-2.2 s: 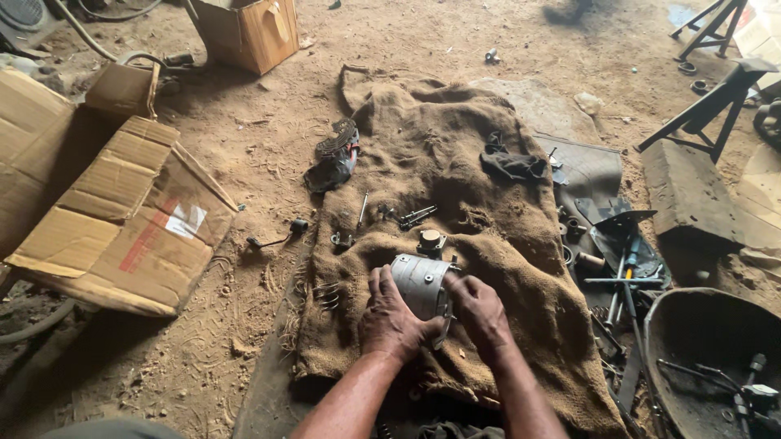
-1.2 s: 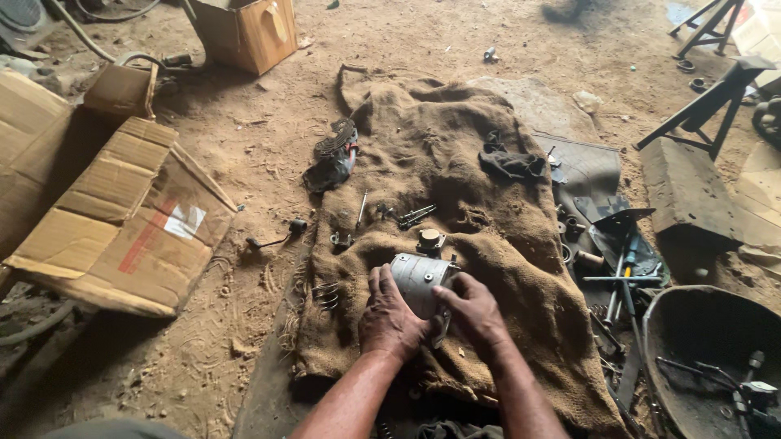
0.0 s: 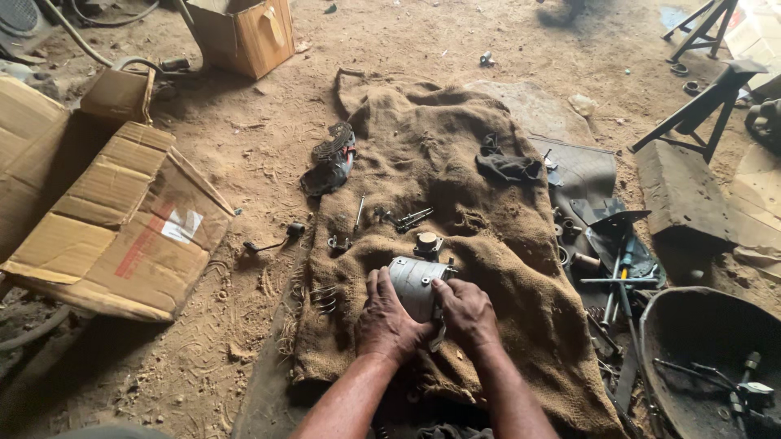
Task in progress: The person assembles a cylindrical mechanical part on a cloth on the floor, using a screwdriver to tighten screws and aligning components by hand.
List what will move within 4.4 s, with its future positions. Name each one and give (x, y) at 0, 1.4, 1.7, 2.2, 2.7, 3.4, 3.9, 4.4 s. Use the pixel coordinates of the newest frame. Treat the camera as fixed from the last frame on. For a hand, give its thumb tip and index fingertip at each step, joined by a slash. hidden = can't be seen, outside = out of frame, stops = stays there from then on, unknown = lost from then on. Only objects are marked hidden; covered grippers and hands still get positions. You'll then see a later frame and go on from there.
grey cylindrical metal housing: (419, 289) (418, 289) (410, 293) (412, 317) (409, 305) (420, 271) (416, 267) (432, 280)
long thin metal bolt: (359, 213) (359, 213) (359, 213) (359, 213) (359, 213) (370, 182) (376, 170) (459, 180)
left hand: (445, 312)/(377, 265) (433, 329)/(389, 262) (335, 229)/(304, 228) (347, 210)/(330, 192) (329, 220)/(317, 214) (359, 218)/(346, 215) (356, 210)/(347, 207) (418, 208)/(416, 204)
right hand: (438, 279)/(437, 298) (421, 286)/(456, 258) (424, 274)/(448, 251) (427, 316)/(460, 279) (421, 296)/(452, 260) (424, 285)/(453, 256) (423, 284)/(452, 260) (476, 222)/(470, 206)

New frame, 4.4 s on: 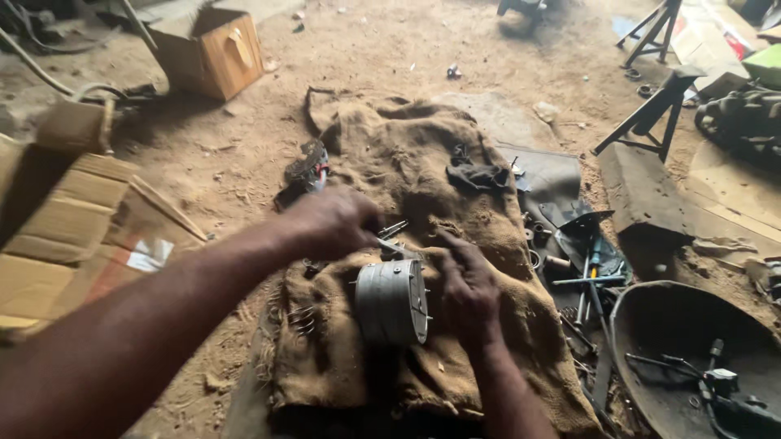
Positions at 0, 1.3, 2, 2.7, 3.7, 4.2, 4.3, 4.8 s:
long thin metal bolt: (386, 244) (396, 426) (400, 421) (397, 426) (399, 383) (402, 343) stops
left hand: (381, 241)/(380, 235) (394, 337)/(368, 342) (408, 338)/(384, 348) (372, 377)/(368, 373) (390, 333)/(377, 333) (408, 319)/(409, 308) (406, 318)/(392, 327) (410, 323)/(401, 321)
right hand: (444, 253)/(439, 235) (380, 369)/(376, 366) (371, 366)/(381, 374) (415, 351)/(413, 356) (425, 321)/(427, 315) (437, 302)/(440, 295) stops

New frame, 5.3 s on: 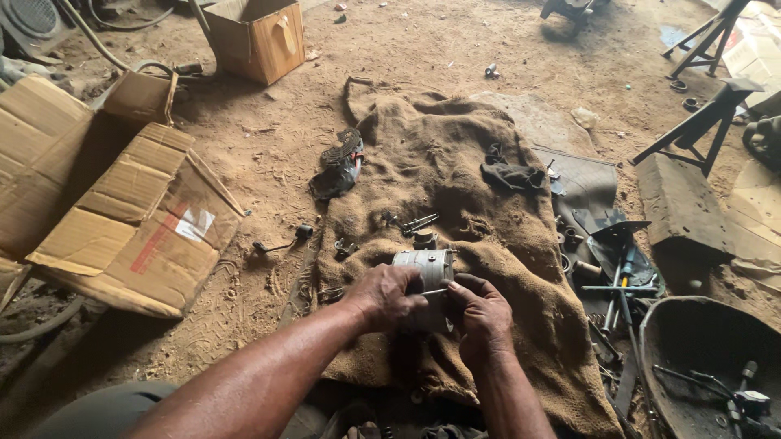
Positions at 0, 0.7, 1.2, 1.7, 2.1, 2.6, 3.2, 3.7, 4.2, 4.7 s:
long thin metal bolt: (433, 291) (434, 292) (434, 291) (433, 291) (433, 291) (375, 284) (380, 295) (383, 294) (382, 295) hidden
left hand: (427, 298)/(428, 287) (427, 294)/(419, 301) (426, 293)/(417, 302) (425, 294)/(422, 300) (427, 294)/(423, 299) (362, 299)/(365, 291) (363, 306)/(379, 293) (358, 304)/(383, 287) (380, 292)/(378, 288) (379, 290)/(380, 290)
right hand: (454, 282)/(457, 275) (455, 278)/(448, 291) (453, 278)/(449, 292) (451, 279)/(444, 287) (450, 281)/(445, 287) (465, 300)/(463, 288) (461, 306)/(456, 291) (458, 307)/(453, 293) (455, 316)/(454, 303) (454, 316)/(451, 306)

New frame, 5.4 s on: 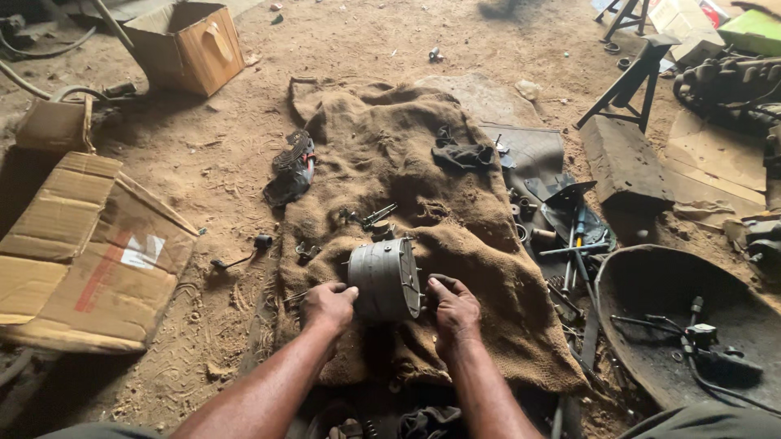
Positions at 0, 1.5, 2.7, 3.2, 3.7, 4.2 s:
right hand: (431, 284)/(431, 280) (406, 279)/(411, 285) (408, 286)/(407, 283) (411, 282)/(407, 279) (409, 286)/(407, 279) (408, 280)/(407, 288)

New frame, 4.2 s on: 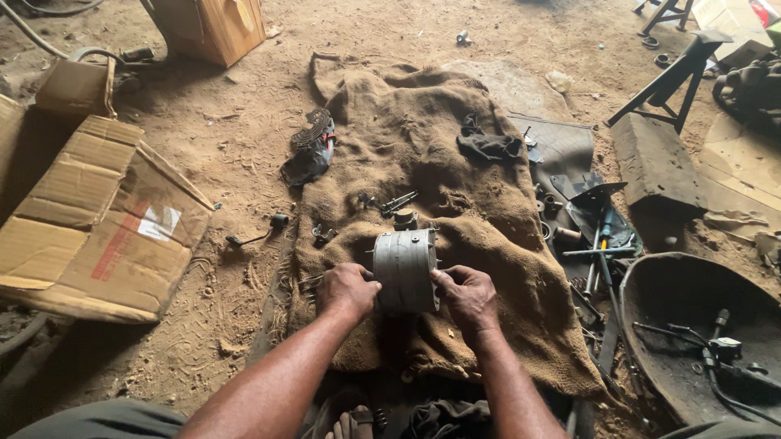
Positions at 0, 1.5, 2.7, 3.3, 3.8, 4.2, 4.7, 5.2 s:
right hand: (434, 272)/(432, 280) (443, 271)/(437, 278) (445, 270)/(442, 278) (439, 265)/(445, 290) (422, 284)/(446, 293) (421, 291)/(438, 287) (424, 293)/(442, 282) (426, 296)/(440, 285)

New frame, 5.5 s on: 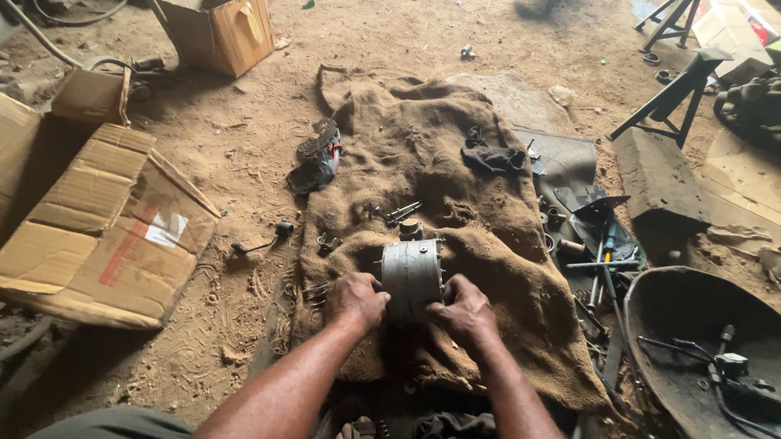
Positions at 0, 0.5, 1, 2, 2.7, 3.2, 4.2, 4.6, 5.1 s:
right hand: (430, 309)/(444, 295) (432, 309)/(444, 295) (430, 308)/(448, 303) (439, 289)/(441, 285) (429, 306)/(441, 296) (443, 287)/(442, 286) stops

